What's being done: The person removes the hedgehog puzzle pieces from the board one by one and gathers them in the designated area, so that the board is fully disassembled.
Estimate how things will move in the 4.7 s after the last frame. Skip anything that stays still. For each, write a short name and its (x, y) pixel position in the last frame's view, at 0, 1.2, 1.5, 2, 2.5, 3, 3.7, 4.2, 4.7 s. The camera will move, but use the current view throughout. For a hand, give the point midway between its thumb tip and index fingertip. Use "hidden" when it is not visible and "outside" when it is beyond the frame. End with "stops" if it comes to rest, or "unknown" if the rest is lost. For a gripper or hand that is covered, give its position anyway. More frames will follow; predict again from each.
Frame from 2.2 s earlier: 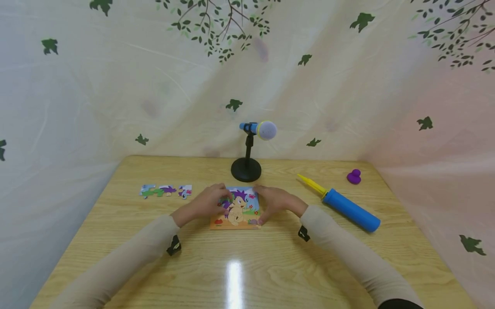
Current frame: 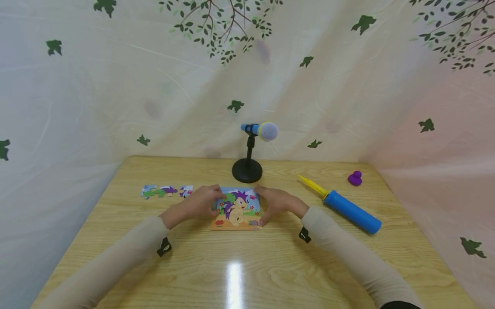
blue and purple hedgehog-spines puzzle piece: (220, 206) (180, 204) (165, 206) (150, 209) stops
left hand: (224, 207) (178, 202) (162, 204) (149, 209) (145, 210) (144, 210) (147, 209) (146, 209) (149, 203)

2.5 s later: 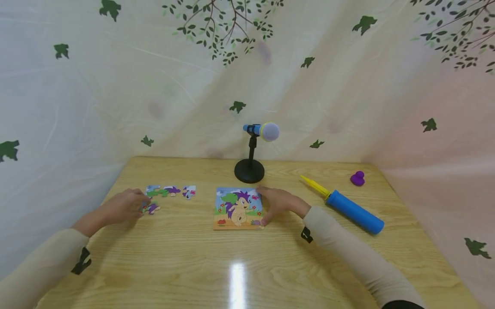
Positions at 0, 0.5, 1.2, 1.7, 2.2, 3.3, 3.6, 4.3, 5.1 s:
left hand: (148, 210) (148, 209) (151, 208) (150, 208) (152, 203) (244, 207) stops

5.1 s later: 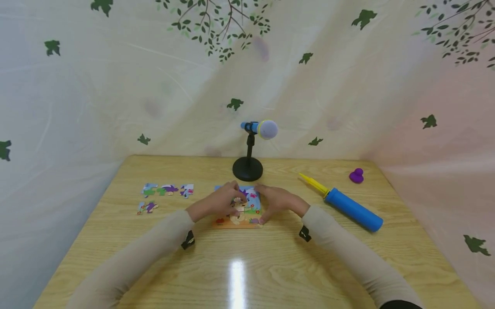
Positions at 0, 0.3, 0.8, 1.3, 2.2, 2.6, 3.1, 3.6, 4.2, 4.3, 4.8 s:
peach hedgehog-face puzzle piece: (239, 204) (238, 204) (236, 205) (234, 204) (172, 206) (167, 208) stops
left hand: (244, 209) (244, 207) (237, 202) (232, 199) (173, 200) (169, 203) (167, 202) (166, 202) (166, 202) (166, 202) (183, 193)

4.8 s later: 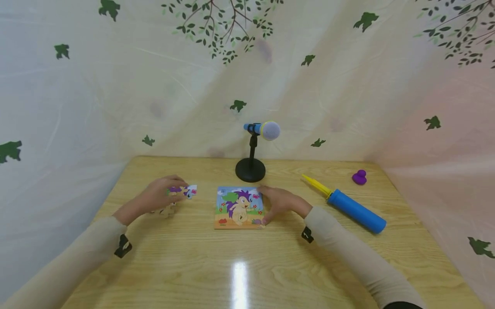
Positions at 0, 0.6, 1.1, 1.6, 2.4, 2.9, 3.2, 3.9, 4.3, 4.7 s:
blue and green puzzle piece with hedgehog nose and flower: (254, 207) (254, 207) (254, 206) (254, 206) (254, 206) (253, 204) (250, 201) (206, 196) (191, 201) (189, 205)
left hand: (187, 193) (244, 202) (250, 206) (250, 206) (249, 206) (249, 204) (246, 201) (205, 197) (189, 203) (187, 206)

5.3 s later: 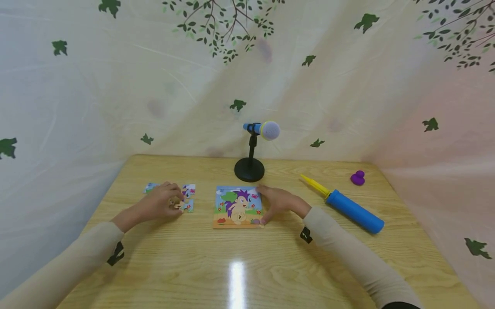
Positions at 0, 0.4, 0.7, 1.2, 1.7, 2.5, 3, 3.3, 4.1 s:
left hand: (183, 207) (183, 207) (184, 206) (199, 207) (224, 215) (233, 219) (235, 219) (235, 219) (229, 215)

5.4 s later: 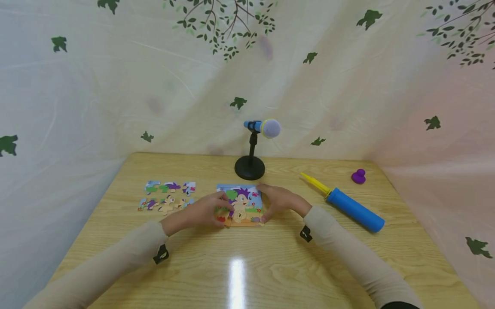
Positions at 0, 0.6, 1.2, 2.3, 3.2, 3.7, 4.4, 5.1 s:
orange corner puzzle piece with red mark: (222, 217) (217, 215) (181, 217) (136, 226) stops
left hand: (230, 219) (226, 216) (186, 218) (141, 229) (144, 229) (174, 212) (231, 215) (239, 219)

